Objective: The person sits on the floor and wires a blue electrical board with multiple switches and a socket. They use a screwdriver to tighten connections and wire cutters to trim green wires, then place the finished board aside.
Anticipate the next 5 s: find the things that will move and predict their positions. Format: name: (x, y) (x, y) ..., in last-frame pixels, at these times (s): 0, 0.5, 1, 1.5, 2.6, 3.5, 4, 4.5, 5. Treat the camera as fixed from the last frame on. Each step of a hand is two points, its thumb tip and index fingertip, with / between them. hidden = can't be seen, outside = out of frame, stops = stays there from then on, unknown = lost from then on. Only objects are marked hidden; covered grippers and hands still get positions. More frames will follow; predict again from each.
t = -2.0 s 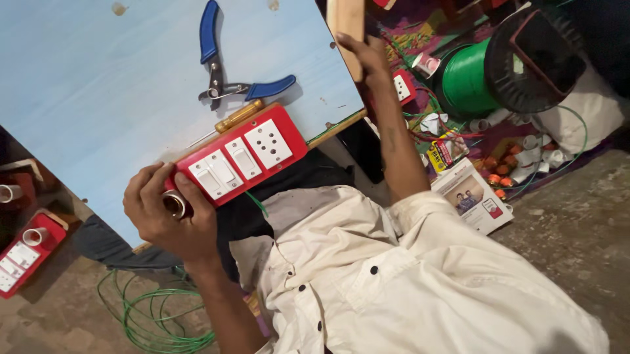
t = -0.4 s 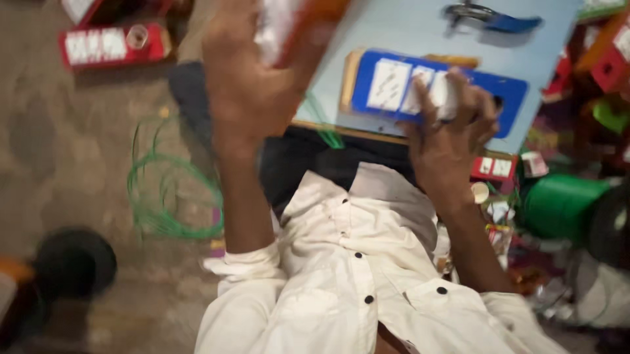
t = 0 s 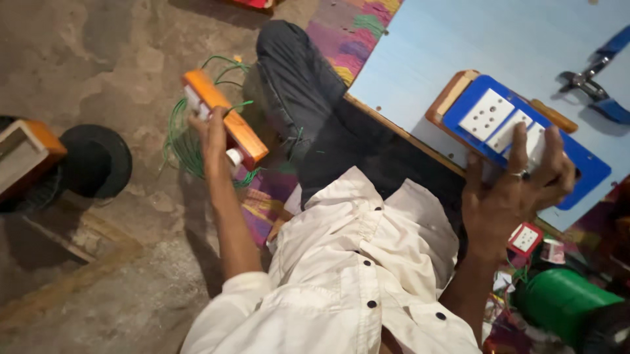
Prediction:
blue switch panel: (522, 141) (528, 146) (528, 144) (515, 167) (491, 158) (511, 158) (511, 158) (507, 196) (452, 246)
open wooden box: (510, 138) (517, 143) (521, 140) (518, 166) (494, 161) (512, 153) stops
white lamp holder ring: hidden hidden hidden hidden hidden (496, 278) (593, 247) outside (551, 240)
orange lamp holder base: hidden hidden hidden hidden hidden hidden (384, 196) (372, 119) (461, 223)
right hand: (473, 160)/(516, 130) (475, 159)/(520, 136) (477, 159)/(521, 133) (592, 255)/(617, 241) (515, 324)/(520, 331) (491, 282)/(496, 275) (606, 230)/(594, 224) (595, 238)/(615, 229) (491, 226)/(507, 209)

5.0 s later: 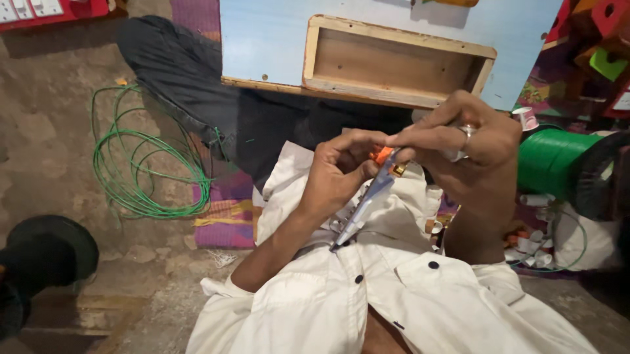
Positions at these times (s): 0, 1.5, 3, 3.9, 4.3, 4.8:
blue switch panel: (372, 195) (364, 143) (374, 142) (393, 148) (307, 152) (419, 72)
white lamp holder ring: (455, 149) (379, 151) (390, 144) (405, 154) (281, 125) hidden
orange lamp holder base: (386, 158) (366, 145) (376, 139) (306, 128) (279, 123) (356, 63)
left hand: (381, 166)/(389, 137) (360, 178)/(361, 109) (370, 168)/(367, 113) (379, 184)/(392, 129) (306, 144)/(281, 110) (370, 64)/(350, 24)
right hand: (400, 158)/(402, 137) (383, 164)/(382, 143) (402, 168)/(416, 134) (395, 165)/(403, 143) (358, 226)/(347, 185) (499, 80)/(503, 55)

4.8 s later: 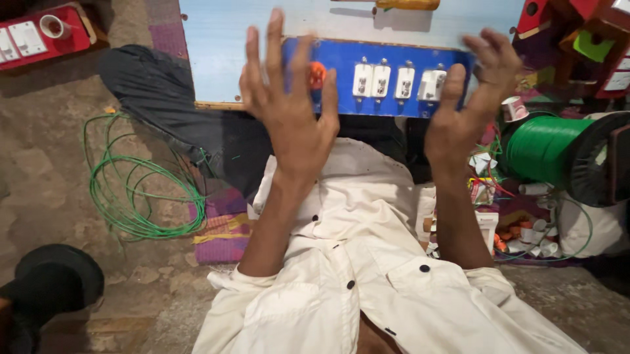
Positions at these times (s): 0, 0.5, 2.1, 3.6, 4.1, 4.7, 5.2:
blue switch panel: (379, 79) (373, 78) (363, 76) stops
yellow-handled screwdriver: (392, 3) (392, 3) (392, 3) (392, 3) (419, 39) (481, 101) (459, 115)
coil of green wire: (146, 189) (146, 189) (127, 196) (136, 198) (136, 196) (150, 186) (157, 182)
left hand: (330, 76)/(302, 40) (328, 71)/(303, 36) (207, 156)/(200, 157) (413, 119)/(373, 143) (411, 103)/(407, 76) (426, 101)/(416, 85) (421, 101)/(410, 81)
right hand: (458, 79)/(462, 54) (452, 70)/(439, 43) outside (454, 83)/(474, 52) (438, 30)/(439, 20) (501, 119)/(542, 97) (464, 133)/(473, 125)

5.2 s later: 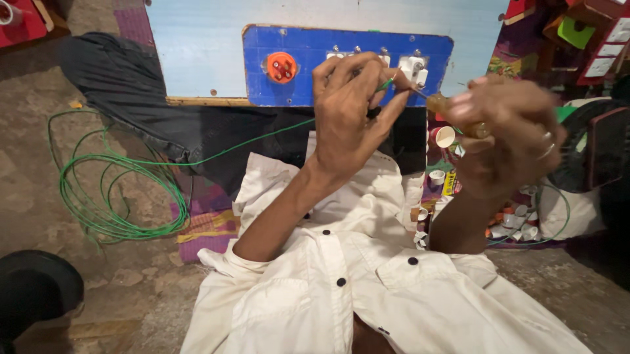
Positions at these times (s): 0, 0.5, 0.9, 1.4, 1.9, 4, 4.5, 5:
yellow-handled screwdriver: (445, 106) (445, 110) (445, 101) (448, 106) (443, 102) (337, 24) stops
blue-handled wire cutters: hidden hidden hidden hidden hidden hidden (373, 125) (396, 145)
coil of green wire: (123, 189) (117, 191) (115, 191) (122, 193) (125, 192) (100, 205) (114, 199) (113, 204)
left hand: (405, 92)/(394, 70) (374, 121)/(390, 86) (373, 120)/(391, 87) (397, 97)/(402, 71) (382, 104)/(410, 72) (418, 97)/(411, 67) (365, 101)/(362, 90) (376, 131)/(372, 113)
right hand: (450, 125)/(459, 117) (454, 144)/(466, 130) (472, 124)/(480, 123) (479, 120)/(484, 93) (463, 119)/(485, 90) unknown

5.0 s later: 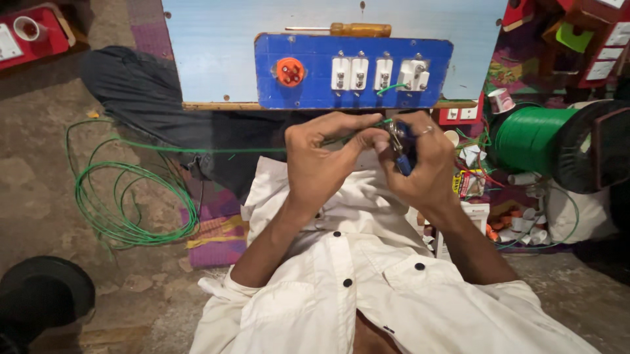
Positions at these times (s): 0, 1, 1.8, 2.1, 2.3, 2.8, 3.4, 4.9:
yellow-handled screwdriver: (343, 29) (343, 29) (343, 29) (343, 29) (383, 27) (433, 100) (430, 110) (424, 97)
blue-handled wire cutters: (401, 144) (447, 102) (514, 62) (487, 45) (468, 32) outside stops
coil of green wire: (134, 197) (136, 196) (125, 200) (118, 202) (117, 203) (125, 201) (130, 199) (120, 203)
left hand: (381, 128)/(377, 111) (409, 91)/(404, 75) (449, 97)/(412, 72) (393, 91)/(372, 99) (394, 87)/(381, 79) (375, 83)/(377, 67) (366, 85)/(373, 68) (391, 88)/(381, 80)
right hand: (387, 143)/(399, 125) (437, 114)/(463, 67) (476, 75)/(504, 29) (388, 16)/outside (406, 37)/(404, 21) (411, 90)/(416, 77) (398, 91)/(414, 99) (443, 111)/(458, 97)

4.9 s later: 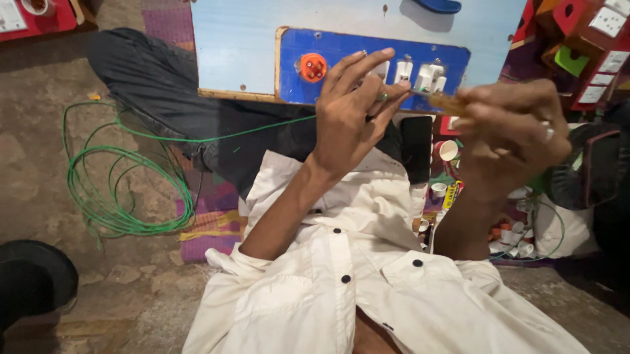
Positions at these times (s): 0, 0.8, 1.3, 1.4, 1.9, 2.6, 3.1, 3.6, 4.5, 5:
yellow-handled screwdriver: (443, 101) (442, 99) (408, 88) (407, 86) (397, 102) (388, 92) (397, 90) (392, 96) (341, 28) (341, 28)
blue-handled wire cutters: (438, 5) (438, 5) (438, 5) (438, 5) (438, 5) (438, 5) (438, 5) (438, 5) (490, 66) (521, 102)
left hand: (404, 93)/(396, 84) (405, 102)/(376, 99) (366, 88)/(347, 75) (367, 88)/(349, 77) (351, 126)/(333, 108) (342, 113)/(348, 80) (374, 92)/(361, 63) (368, 91)/(352, 71) (359, 96)/(357, 74) (286, 101)/(308, 60)
right hand: (456, 117)/(471, 105) (449, 113)/(469, 85) (424, 88)/(459, 64) (415, 86)/(451, 62) (388, 121)/(406, 112) (412, 103)/(410, 92) (408, 109)/(421, 79) (398, 116)/(404, 71) unknown

